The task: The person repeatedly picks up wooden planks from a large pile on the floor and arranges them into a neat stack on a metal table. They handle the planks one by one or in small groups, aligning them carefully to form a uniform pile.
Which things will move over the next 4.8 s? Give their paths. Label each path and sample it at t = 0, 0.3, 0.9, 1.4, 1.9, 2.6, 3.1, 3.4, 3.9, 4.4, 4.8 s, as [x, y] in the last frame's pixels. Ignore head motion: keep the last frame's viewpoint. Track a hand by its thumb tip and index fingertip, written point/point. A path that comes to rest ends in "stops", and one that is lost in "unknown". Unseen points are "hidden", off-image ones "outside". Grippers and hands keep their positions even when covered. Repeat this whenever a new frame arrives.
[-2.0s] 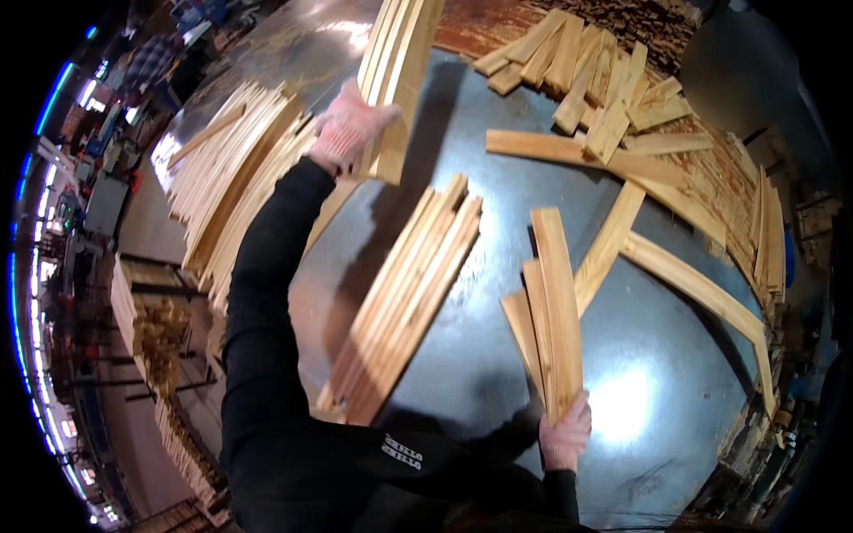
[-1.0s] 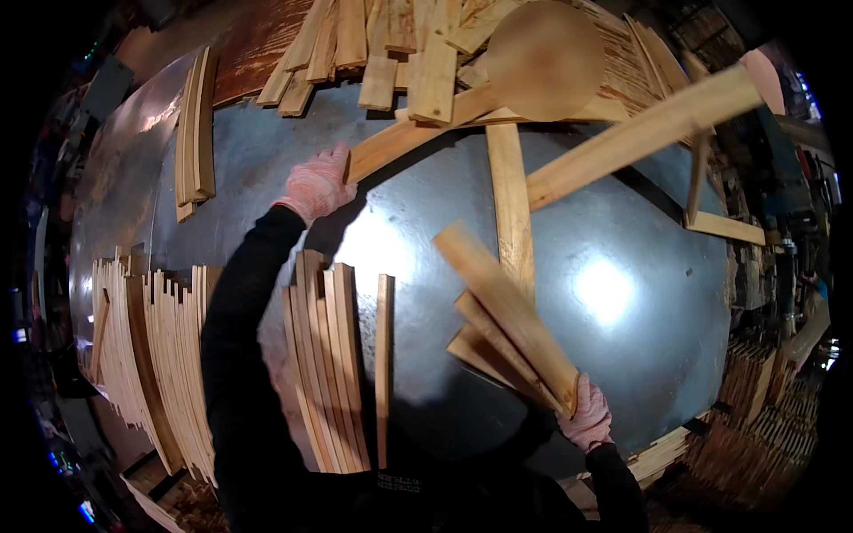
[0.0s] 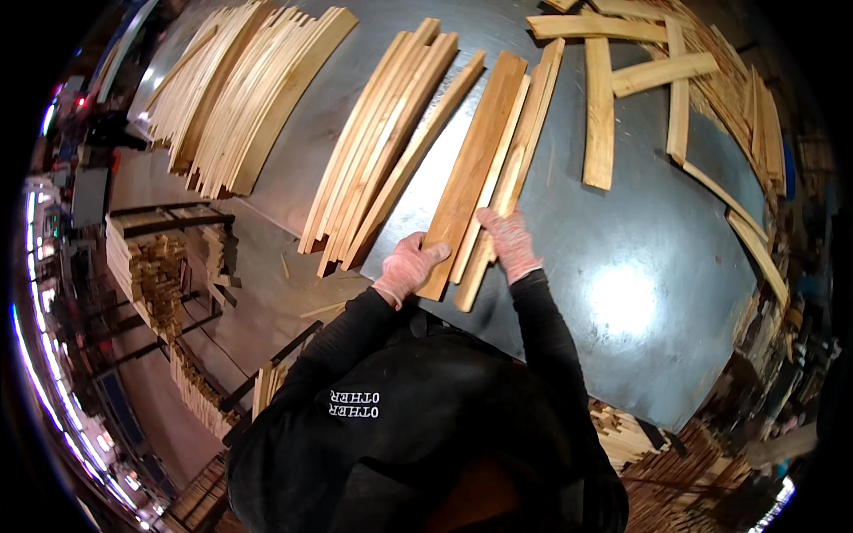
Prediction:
bunch of three wooden planks: [513, 167] [456, 149] hidden hidden hidden hidden hidden hidden hidden hidden hidden
brownish wooden plank: [473, 167] [404, 147] hidden hidden hidden hidden hidden hidden hidden hidden hidden
thick bundle of wooden planks: [380, 147] [395, 141] [395, 41] [411, 110] [334, 113] [321, 116] stops
wide pale wooden plank: hidden [601, 25] [601, 25] [601, 25] [601, 25] [586, 9] outside [189, 36] hidden hidden hidden
light wooden plank: [598, 113] [598, 113] [598, 113] [598, 113] [598, 113] [598, 113] [576, 68] [617, 110] [654, 81] [636, 127] [565, 90]
small bunch of tan planks: hidden hidden hidden hidden hidden [664, 159] [664, 159] [664, 159] [664, 159] [645, 177] [651, 102]
left hand: [448, 243]/[438, 244] [342, 175]/[331, 158] outside [366, 99]/[371, 96] [317, 150]/[288, 124] [484, 132]/[472, 93] [250, 22]/[259, 19] [195, 50]/[181, 43] [246, 50]/[235, 28] [606, 149]/[605, 155] [550, 133]/[540, 126]
right hand: [477, 211]/[497, 199] [408, 212]/[456, 188] [443, 26]/[453, 4] [408, 132]/[454, 93] [329, 185]/[357, 156] [521, 50]/[516, 33] [568, 129]/[596, 119] [586, 157]/[615, 156] [617, 102]/[657, 112] [630, 198]/[617, 187] [631, 178]/[671, 162]

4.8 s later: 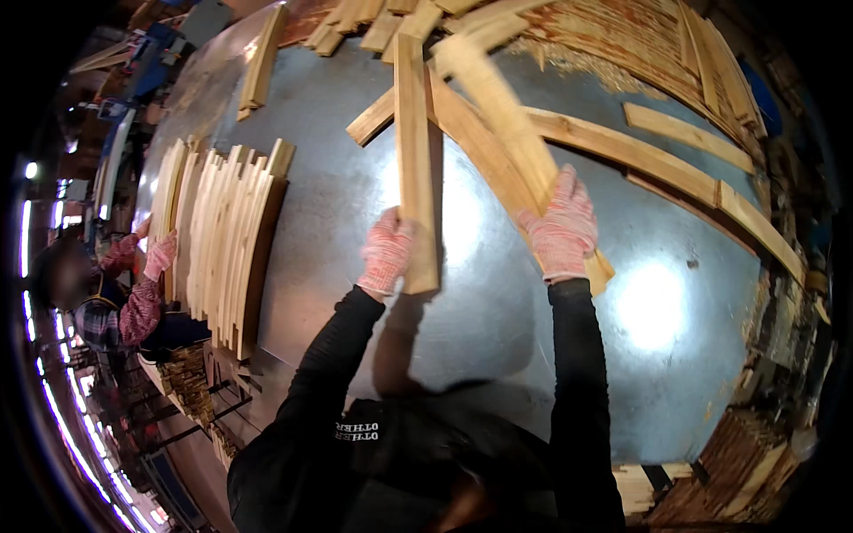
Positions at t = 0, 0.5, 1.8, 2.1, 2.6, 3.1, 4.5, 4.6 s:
light wooden plank: [416, 160] [416, 51] hidden hidden hidden hidden hidden hidden
small bunch of tan planks: [509, 120] [506, 197] [517, 248] [512, 230] [486, 272] [486, 264] [553, 257] [559, 254]
yellowish wooden plank: [380, 115] [449, 81] [344, 229] [356, 243] stops
pair of light wooden planks: hidden hidden [408, 240] [411, 232] [380, 258] [441, 226] [288, 57] [280, 49]
left hand: [410, 215]/[406, 208] [392, 140]/[375, 99] [348, 312]/[331, 298] [422, 335]/[385, 289] [390, 347]/[383, 305] [440, 339]/[407, 295] [277, 83]/[269, 85] [272, 77]/[266, 79]
right hand: [524, 217]/[570, 175] [531, 289]/[567, 234] [521, 312]/[527, 295] [496, 300]/[532, 263] [478, 330]/[485, 301] [493, 305]/[474, 274] [530, 346]/[568, 328] [526, 349]/[568, 335]

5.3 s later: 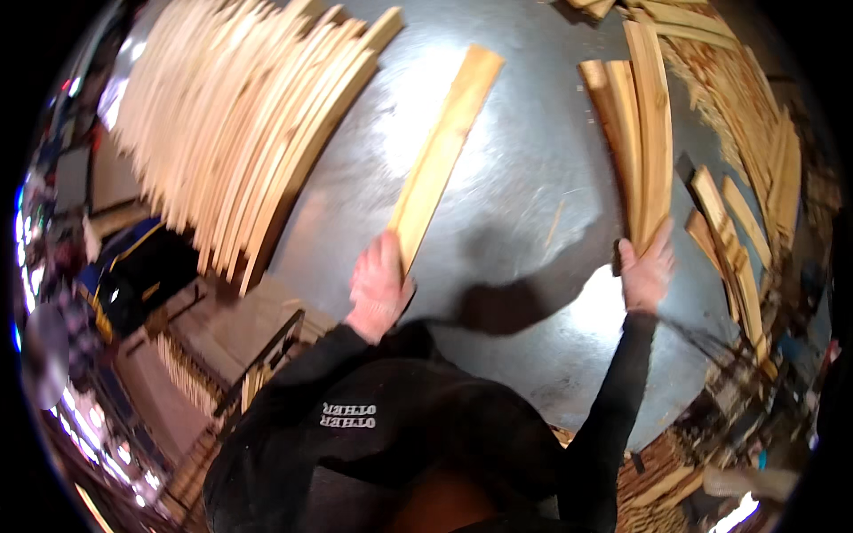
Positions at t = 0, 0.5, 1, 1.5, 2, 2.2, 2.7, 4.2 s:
small bunch of tan planks: [640, 147] [601, 249] [594, 253] [599, 243] [651, 178] [708, 69] [569, 200] hidden
yellowish wooden plank: [443, 160] [435, 200] [505, 230] [510, 229] [495, 233] [500, 209] [487, 190] [416, 146]
left hand: [409, 279]/[388, 231] [426, 297]/[454, 282] [477, 296]/[500, 301] [480, 298]/[490, 293] [449, 320]/[477, 289] [437, 282]/[462, 271] [460, 279]/[451, 254] [401, 273]/[372, 233]
right hand: [623, 248]/[668, 229] [589, 305]/[590, 287] [570, 302]/[578, 279] [551, 316]/[608, 298] [612, 229]/[646, 188] [697, 64]/[687, 70] [531, 248]/[531, 223] [613, 279]/[625, 282]

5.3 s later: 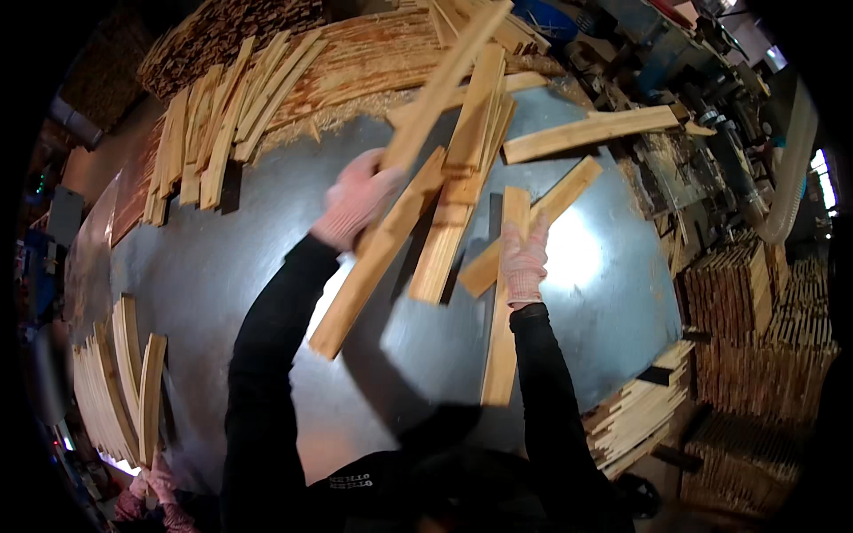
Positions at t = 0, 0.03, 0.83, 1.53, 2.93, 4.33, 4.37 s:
long pale wooden plank: [433, 100] [462, 94] [357, 243] [251, 377] [232, 382] hidden hidden
bundle of several wooden planks: [467, 173] [467, 173] [378, 321] [263, 361] [277, 376] [224, 394] [221, 394]
tan wooden plank: hidden hidden hidden [276, 298] [276, 298] [292, 256] [292, 258]
left hand: [398, 179]/[390, 161] [424, 157]/[414, 144] [388, 375]/[341, 325] [270, 420]/[274, 409] [316, 409]/[296, 384] [240, 449]/[257, 415] [238, 451]/[256, 417]
right hand: [494, 226]/[532, 208] [488, 213]/[520, 193] [385, 347]/[387, 312] [295, 372]/[311, 331] [318, 396]/[313, 387] [291, 365]/[299, 329] [282, 376]/[291, 340]

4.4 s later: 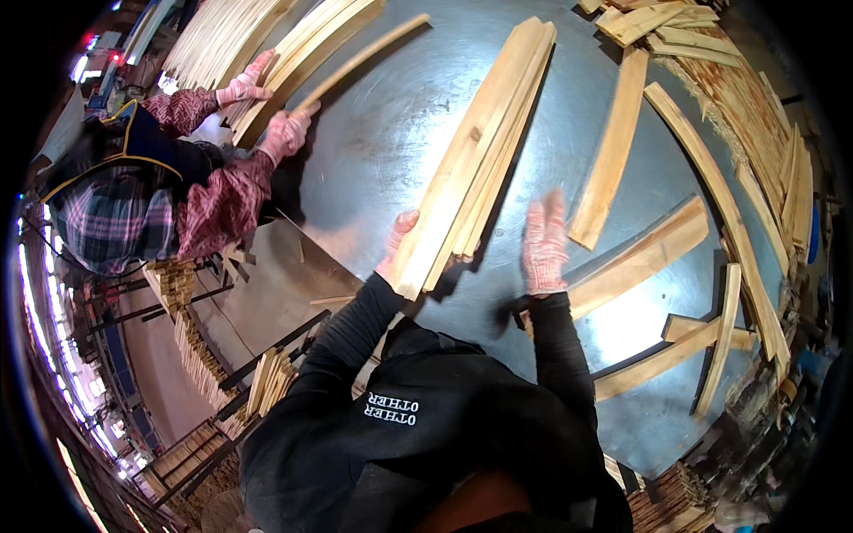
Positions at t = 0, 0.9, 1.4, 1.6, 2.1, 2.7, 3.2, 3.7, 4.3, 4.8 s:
bundle of several wooden planks: [480, 157] [488, 144] [454, 115] [401, 85] [365, 68] [365, 68] [365, 68] hidden hidden hidden
tan wooden plank: [612, 147] [612, 147] [612, 147] [610, 134] [550, 145] [417, 104] [417, 104] hidden hidden hidden
pair of reddish wooden planks: [626, 264] [626, 264] [626, 264] [626, 264] [618, 266] [608, 267] [596, 238] [549, 226] [421, 110] [391, 126]
pair of golden wooden planks: hidden hidden hidden [702, 160] [702, 160] [695, 164] [729, 240] [707, 272] [714, 226] [606, 219]
left hand: [418, 217]/[469, 208] [304, 151]/[289, 147] [433, 172]/[401, 130] [385, 153]/[360, 114] [489, 231]/[487, 213] [433, 241]/[406, 203] [549, 299]/[553, 251] [533, 285]/[549, 272] [410, 196]/[392, 172] [572, 267]/[576, 260]
right hand: [526, 205]/[558, 190] [467, 209]/[482, 182] [498, 198]/[549, 162] [563, 199]/[609, 189] [612, 241]/[657, 244] [704, 206]/[727, 199] [698, 265]/[728, 265] [580, 273]/[633, 268] [675, 301]/[717, 298] [605, 271]/[603, 253]

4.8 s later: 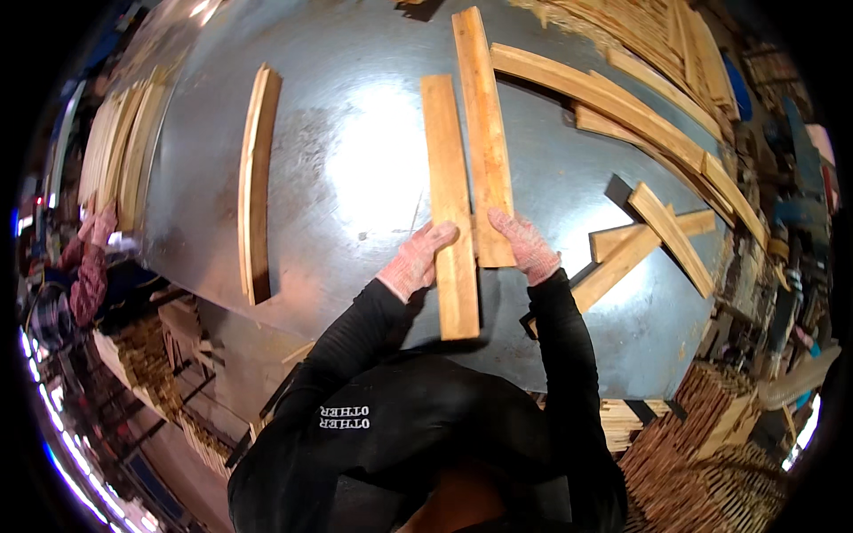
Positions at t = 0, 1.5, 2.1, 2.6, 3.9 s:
pair of golden wooden planks: [469, 173] [406, 189] [396, 167] [306, 199] [252, 183]
golden wooden plank: hidden [576, 170] [425, 204] [336, 230] hidden
long wooden plank: hidden [484, 37] [396, 26] [322, 65] hidden
left hand: [451, 236]/[459, 226] [429, 218]/[433, 215] [426, 220]/[438, 217] [339, 232]/[346, 225] [269, 186]/[237, 179]
right hand: [493, 224]/[488, 207] [568, 188]/[605, 145] [442, 71]/[462, 34] [339, 126]/[343, 96] [290, 238]/[304, 185]

